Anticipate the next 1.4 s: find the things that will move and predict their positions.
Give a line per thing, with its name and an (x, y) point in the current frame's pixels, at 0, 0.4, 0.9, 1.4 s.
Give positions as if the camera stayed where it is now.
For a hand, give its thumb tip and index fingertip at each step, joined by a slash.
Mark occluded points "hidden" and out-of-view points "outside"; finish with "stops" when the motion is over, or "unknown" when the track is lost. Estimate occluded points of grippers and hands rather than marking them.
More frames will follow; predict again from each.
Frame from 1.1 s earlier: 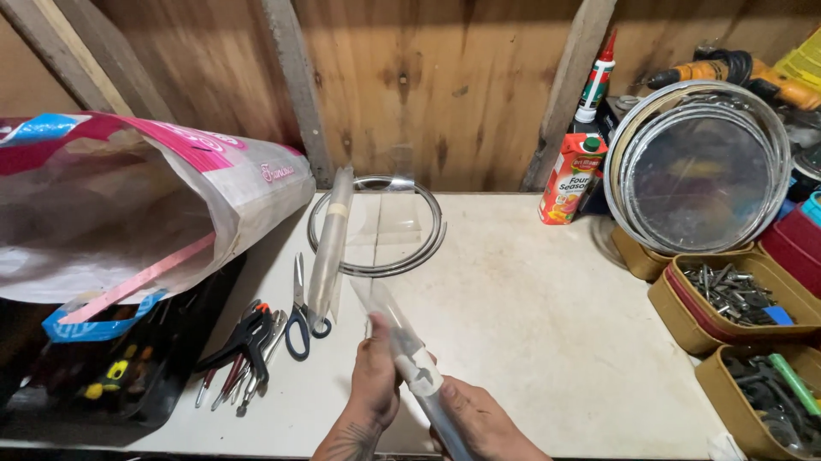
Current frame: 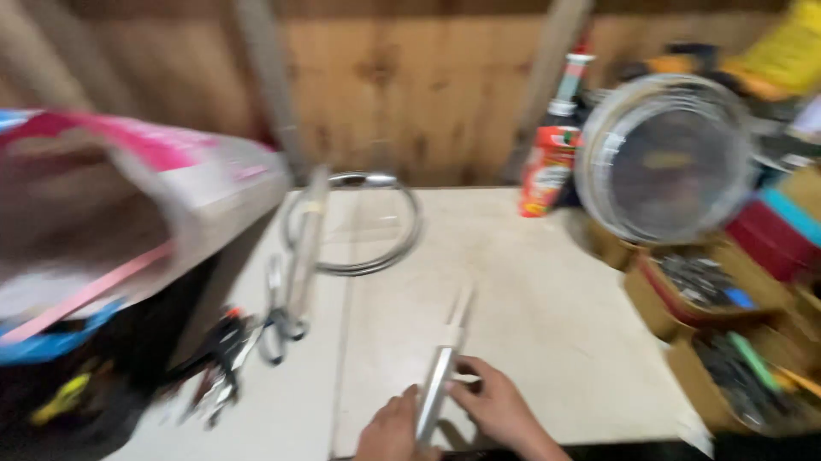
green marker: (754, 361) (754, 361) (770, 370) (459, 428)
left hand: (439, 449)/(412, 385) (398, 408)/(405, 354) (397, 391)/(401, 355) (486, 415)/(475, 428)
right hand: (450, 381)/(451, 362) (651, 357)/(650, 351) (792, 407)/(808, 408) (493, 439)/(485, 432)

